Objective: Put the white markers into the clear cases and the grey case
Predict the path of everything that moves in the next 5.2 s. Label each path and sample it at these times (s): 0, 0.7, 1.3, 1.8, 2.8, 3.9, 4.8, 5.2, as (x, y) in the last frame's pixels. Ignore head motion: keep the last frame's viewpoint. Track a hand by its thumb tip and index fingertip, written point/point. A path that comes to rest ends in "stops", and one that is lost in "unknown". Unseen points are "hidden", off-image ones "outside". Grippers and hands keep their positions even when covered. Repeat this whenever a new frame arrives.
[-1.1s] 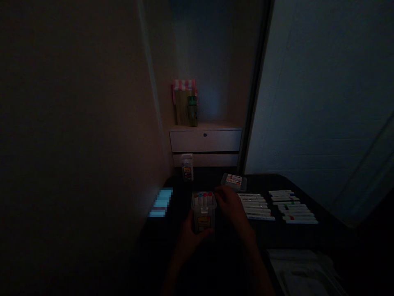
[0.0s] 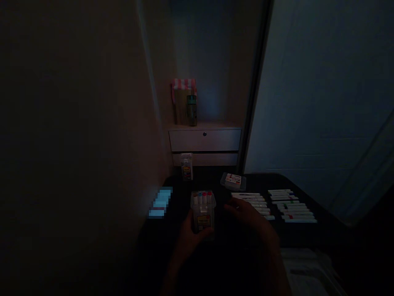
white marker: (268, 217) (257, 217) (250, 216) (247, 200) (241, 169) (221, 181) (203, 188) (202, 188)
right hand: (225, 206)/(225, 208) (220, 211)/(218, 210) (225, 220)/(216, 213) (218, 201)/(212, 196) (251, 180)/(252, 182) (211, 186)/(208, 186) (197, 197)/(197, 194) (197, 197)/(196, 192)

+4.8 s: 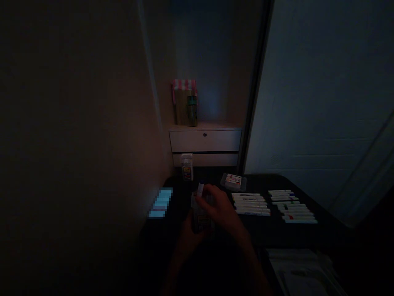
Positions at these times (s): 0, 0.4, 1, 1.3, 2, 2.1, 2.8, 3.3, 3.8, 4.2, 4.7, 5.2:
white marker: (200, 191) (199, 191) (195, 199) hidden hidden hidden hidden hidden hidden hidden hidden hidden
white marker: (252, 214) (252, 214) (252, 214) (252, 214) (252, 214) (252, 214) (252, 214) (252, 214) (220, 215) (224, 214) (233, 216) (235, 216)
right hand: (197, 198)/(197, 195) (197, 198)/(196, 192) (196, 202)/(195, 198) (196, 202)/(192, 198) (199, 201)/(194, 199) (200, 200)/(195, 197) (224, 190)/(220, 189) (237, 209)/(232, 207) (223, 209)/(217, 206) (231, 213)/(225, 212) (244, 219)/(238, 214) (252, 225)/(246, 219)

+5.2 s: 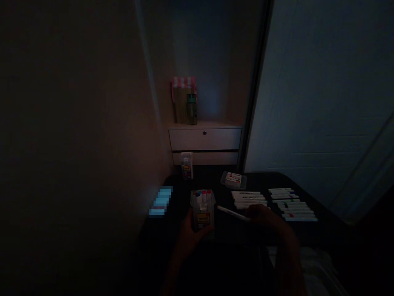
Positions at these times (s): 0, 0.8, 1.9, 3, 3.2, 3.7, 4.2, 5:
white marker: (236, 215) (239, 181) hidden hidden hidden hidden hidden hidden
right hand: (253, 224)/(246, 217) (256, 177)/(261, 168) (204, 188)/(202, 183) (201, 194)/(198, 193) (202, 194)/(199, 194) (205, 191)/(201, 189) (220, 192)/(218, 193) (224, 202)/(224, 205)

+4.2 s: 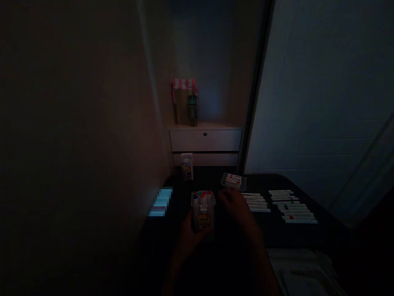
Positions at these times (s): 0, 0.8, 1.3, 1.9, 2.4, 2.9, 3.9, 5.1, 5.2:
white marker: (258, 210) (260, 210) (227, 204) (230, 213) (230, 187) (225, 183) (203, 198) stops
right hand: (220, 193)/(218, 194) (224, 204)/(224, 206) (226, 203)/(224, 203) (241, 219)/(236, 213) (238, 184)/(242, 174) (235, 179)/(240, 166) (203, 194)/(199, 190) stops

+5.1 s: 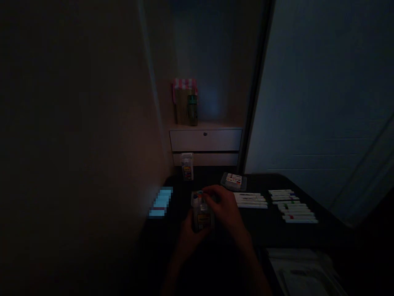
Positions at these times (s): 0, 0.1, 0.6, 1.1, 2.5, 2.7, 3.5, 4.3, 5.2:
white marker: (252, 206) (252, 206) (252, 206) (252, 206) (241, 217) (242, 216) (239, 198) hidden (207, 194)
right hand: (205, 194)/(202, 191) (205, 195)/(202, 192) (206, 194)/(202, 195) (231, 192)/(228, 190) (251, 214)/(245, 210) (257, 219)/(250, 213) (244, 193)/(245, 189) (228, 183)/(231, 171) (209, 194)/(205, 183)

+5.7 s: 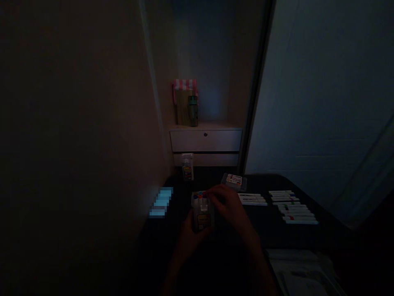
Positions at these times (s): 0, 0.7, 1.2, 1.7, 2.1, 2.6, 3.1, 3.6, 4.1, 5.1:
white marker: (253, 204) (253, 204) (253, 204) (225, 210) (230, 211) (229, 208) (230, 212) (225, 195) (233, 183) hidden
right hand: (210, 195)/(205, 193) (231, 192)/(227, 187) (239, 204)/(235, 197) (229, 209)/(223, 202) (236, 208)/(230, 205) (233, 210)/(227, 200) (237, 217)/(233, 210) (232, 190)/(232, 186) (253, 177)/(254, 171) (197, 197)/(193, 190)

